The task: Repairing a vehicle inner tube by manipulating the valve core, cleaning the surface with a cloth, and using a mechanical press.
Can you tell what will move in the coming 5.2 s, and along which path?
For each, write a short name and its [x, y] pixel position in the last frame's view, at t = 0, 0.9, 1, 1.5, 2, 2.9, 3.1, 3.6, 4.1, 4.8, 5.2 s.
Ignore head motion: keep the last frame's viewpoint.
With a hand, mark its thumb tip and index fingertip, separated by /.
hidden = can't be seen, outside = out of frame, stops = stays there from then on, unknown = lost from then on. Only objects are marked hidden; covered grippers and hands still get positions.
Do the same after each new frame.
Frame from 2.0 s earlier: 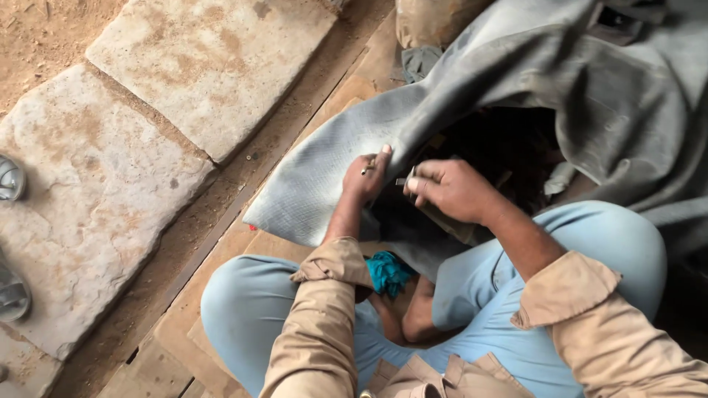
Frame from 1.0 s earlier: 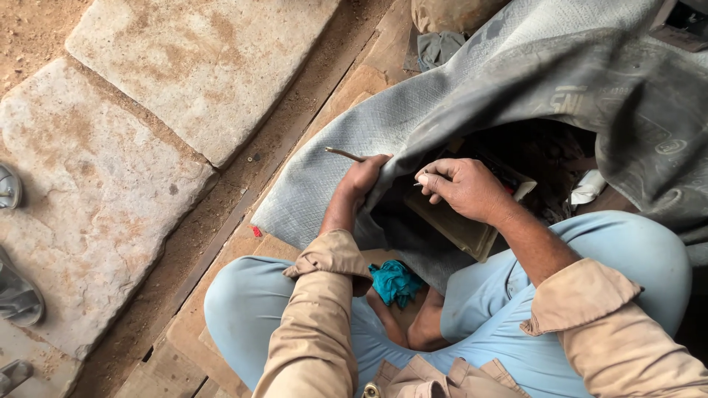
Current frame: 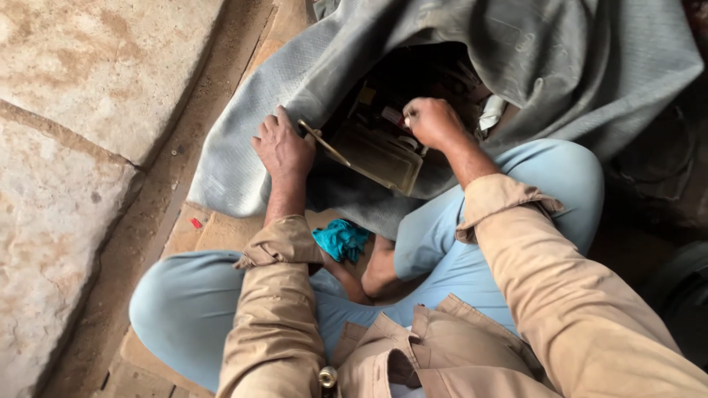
grey rubber inner tube: [409, 24] [425, 19] [435, 9] [435, 9] [435, 9] [435, 9] [435, 9] [433, 10] [435, 10] [446, 17] [446, 17]
turquoise cloth: [341, 240] [341, 240] [341, 240] [371, 211] [385, 95] [368, 94] [380, 93] [389, 90] [379, 87] [380, 95] [327, 111]
rectangular lidded box: [376, 155] [391, 117] [408, 112] stops
thin wooden stick: [325, 144] [312, 132] [319, 130] stops
left hand: [317, 132]/[277, 109] [328, 143]/[335, 147] [348, 177]/[344, 175] [364, 211]/[354, 203] [384, 69]/[377, 63] [371, 70]/[362, 68] [384, 65]/[380, 66] [392, 61]/[380, 61] [383, 60]/[375, 62] [374, 55]/[365, 61] [352, 98]/[343, 98]
right hand: [409, 120]/[407, 118] [407, 126]/[421, 110] [401, 133]/[413, 124] [362, 153]/[368, 142] [397, 90]/[380, 72] outside outside outside outside [449, 76]/[433, 87] [419, 94]/[416, 96]

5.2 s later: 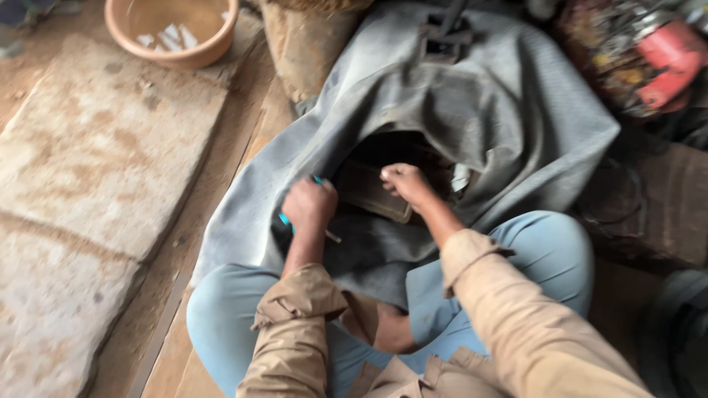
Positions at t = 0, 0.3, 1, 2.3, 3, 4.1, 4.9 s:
turquoise cloth: [301, 201] [307, 203] [493, 84] [375, 77] [470, 81] [361, 208] [502, 165]
left hand: [323, 186]/[316, 186] [304, 172]/[292, 177] [342, 157]/[336, 162] [358, 160]/[350, 165] [351, 162]/[342, 168] [364, 156]/[353, 165] outside
right hand: [385, 172]/[383, 173] [386, 235]/[394, 236] [484, 80]/[501, 76] [392, 81]/[381, 57] [469, 115]/[463, 89] [373, 200]/[377, 183] [534, 140]/[503, 151]

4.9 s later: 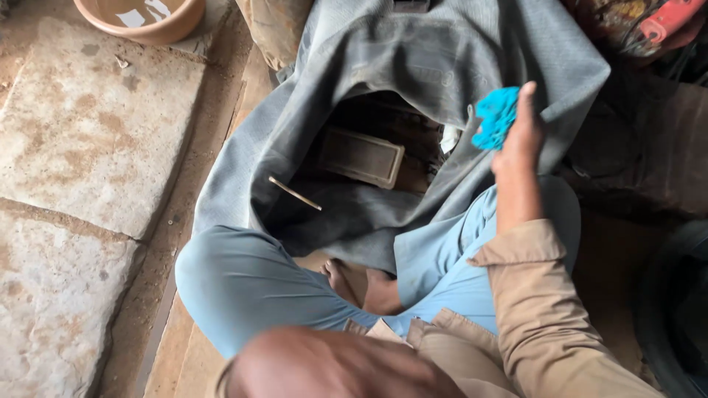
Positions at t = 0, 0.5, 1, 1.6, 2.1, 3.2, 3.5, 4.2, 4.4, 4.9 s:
grey rubber inner tube: [382, 69] [382, 69] [382, 69] [352, 72] [347, 74] [344, 77] [346, 74] [335, 56] [331, 59] [324, 67]
turquoise cloth: [497, 117] [475, 128] [471, 132] [389, 165] [271, 189] [321, 178] [283, 195] [274, 208] [232, 187] [265, 182]
left hand: outside outside outside [237, 150]/[225, 152] [230, 173]/[226, 168] [272, 207]/[261, 204] [271, 206]/[264, 203] [281, 197]/[270, 199] [277, 195]/[267, 195] [275, 201]/[270, 197]
right hand: [532, 86]/[497, 101] [499, 101]/[478, 113] [486, 100]/[468, 110] [387, 148]/[383, 149] [263, 191]/[276, 175] [323, 161]/[323, 156] [284, 166]/[286, 159] [247, 162]/[246, 161] [252, 197]/[242, 183] [282, 195]/[276, 189]

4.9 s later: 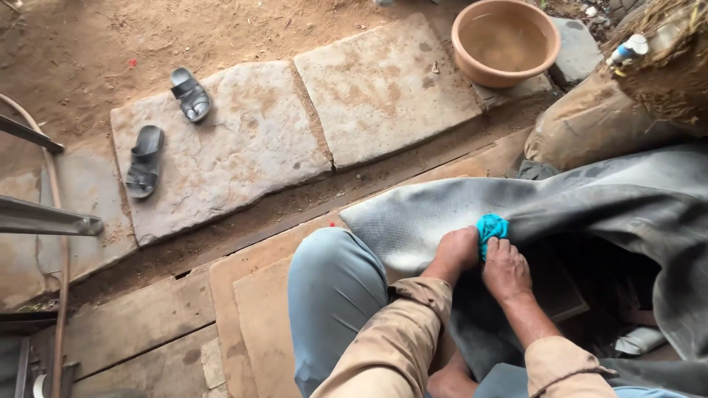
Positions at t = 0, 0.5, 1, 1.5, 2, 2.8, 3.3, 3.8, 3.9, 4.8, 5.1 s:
grey rubber inner tube: [608, 210] [613, 212] [616, 215] [621, 218] [641, 242] [625, 237] [633, 243] [642, 246] [643, 249] [650, 253] [650, 250]
turquoise cloth: [492, 231] [500, 243] [500, 230] [499, 236] [531, 278] [504, 293] [554, 263] [507, 254] [504, 260] [500, 304] [508, 303]
thin wooden stick: [516, 273] [516, 273] [516, 273] [516, 273] [516, 273] [516, 273] [516, 273] [516, 273] [516, 273] [540, 269] [547, 272]
left hand: [474, 246]/[472, 240] [476, 249]/[476, 243] [477, 250]/[477, 244] [478, 251]/[479, 243] [480, 261]/[478, 246] [477, 258]/[478, 244] [480, 267]/[475, 243] [485, 274]/[473, 254] [483, 275]/[472, 255] [494, 269]/[475, 244] [492, 266]/[477, 234]
right hand: [492, 251]/[493, 243] [496, 240]/[498, 249] [494, 255]/[493, 248] [493, 245]/[501, 245] [530, 269]/[535, 266] [496, 313]/[495, 311] [558, 255]/[557, 246] [501, 256]/[501, 246] [500, 261]/[501, 251] [501, 287]/[490, 275] [514, 277]/[503, 275]

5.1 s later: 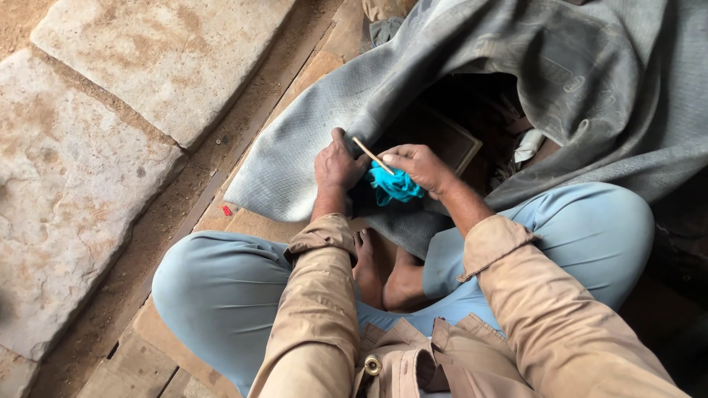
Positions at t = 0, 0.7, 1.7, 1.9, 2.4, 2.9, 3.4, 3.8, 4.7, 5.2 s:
grey rubber inner tube: [485, 50] [483, 53] [430, 45] [415, 41] [427, 42] [429, 35] [421, 37] [439, 37] [482, 39] [491, 47]
turquoise cloth: [394, 182] [409, 186] [430, 202] [423, 178] [362, 133] [381, 166] [399, 151] [385, 125] [407, 170] [425, 142]
thin wooden stick: [373, 156] [359, 146] [244, 247] [244, 247] [244, 247] [244, 247] [244, 247] [244, 247] [390, 206] [421, 171]
left hand: [369, 156]/[340, 135] [369, 154]/[348, 153] [349, 134]/[329, 132] [355, 132]/[344, 143] [334, 111]/[353, 138] [364, 123]/[359, 139] [367, 132]/[375, 153] [349, 122]/[361, 141] [376, 141]/[382, 158] [341, 119]/[343, 117]
right hand: [385, 158]/[378, 160] [396, 171]/[396, 163] [411, 180]/[413, 178] [403, 168]/[402, 168] [357, 140]/[361, 125] [373, 160]/[374, 153] [400, 152]/[398, 144] [389, 129]/[393, 125] [412, 172]/[419, 174] [437, 124]/[426, 134]

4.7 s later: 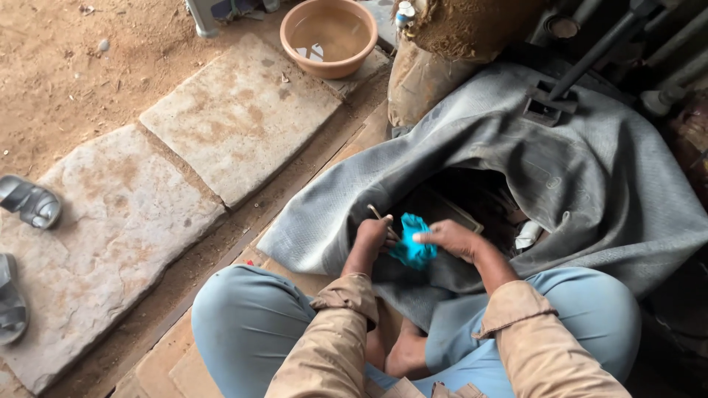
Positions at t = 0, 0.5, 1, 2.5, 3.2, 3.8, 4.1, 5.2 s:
turquoise cloth: [414, 242] [430, 218] [423, 219] [436, 206] [434, 208] [435, 206] [435, 205] [420, 235]
thin wooden stick: [383, 221] [383, 192] [387, 200] [387, 218] [385, 214] stops
left hand: [390, 215]/[393, 230] [363, 190]/[365, 189] [382, 208]/[373, 194] [401, 232]/[399, 221] [400, 229]/[396, 216] [403, 233]/[394, 217] [400, 232]/[393, 217] [416, 210]/[424, 220]
right hand: [417, 244]/[424, 248] [441, 204]/[432, 212] [435, 206]/[426, 215] [441, 201]/[441, 205] [438, 203]/[439, 209] [443, 202]/[438, 209] [445, 199]/[439, 208] [430, 211]/[427, 214]

